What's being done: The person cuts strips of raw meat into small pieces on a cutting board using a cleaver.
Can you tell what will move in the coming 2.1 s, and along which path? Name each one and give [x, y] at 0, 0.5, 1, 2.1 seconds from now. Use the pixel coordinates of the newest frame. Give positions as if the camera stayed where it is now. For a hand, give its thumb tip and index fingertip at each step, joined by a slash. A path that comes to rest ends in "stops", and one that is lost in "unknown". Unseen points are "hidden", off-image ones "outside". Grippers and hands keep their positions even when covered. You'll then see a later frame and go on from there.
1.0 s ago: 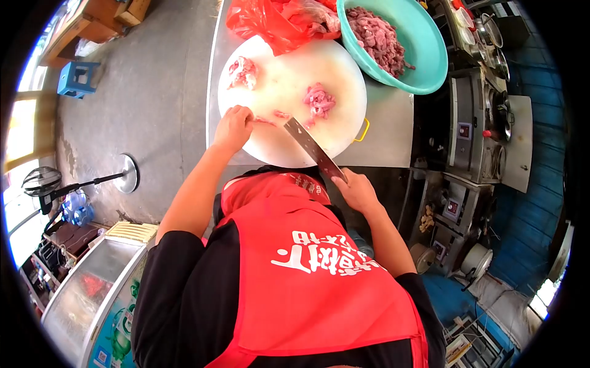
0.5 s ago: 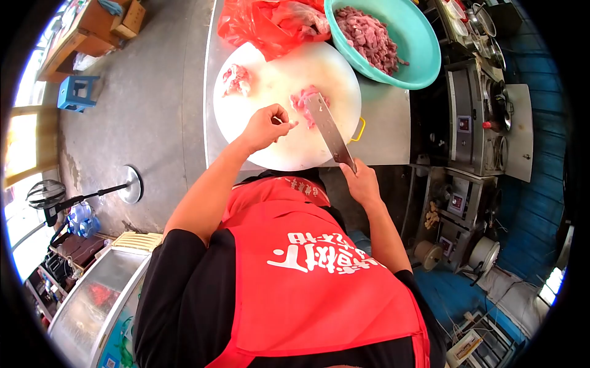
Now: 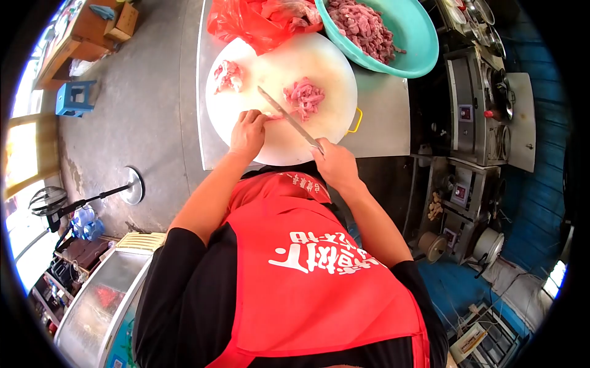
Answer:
steel cleaver: [292, 121] [305, 129] [270, 119] [330, 107]
left hand: [259, 126]/[266, 118] [256, 126]/[262, 120] [255, 126]/[263, 119] [297, 122]/[288, 82]
right hand: [313, 149]/[318, 147] [329, 160]/[336, 158] [303, 143]/[310, 142] [333, 136]/[335, 144]

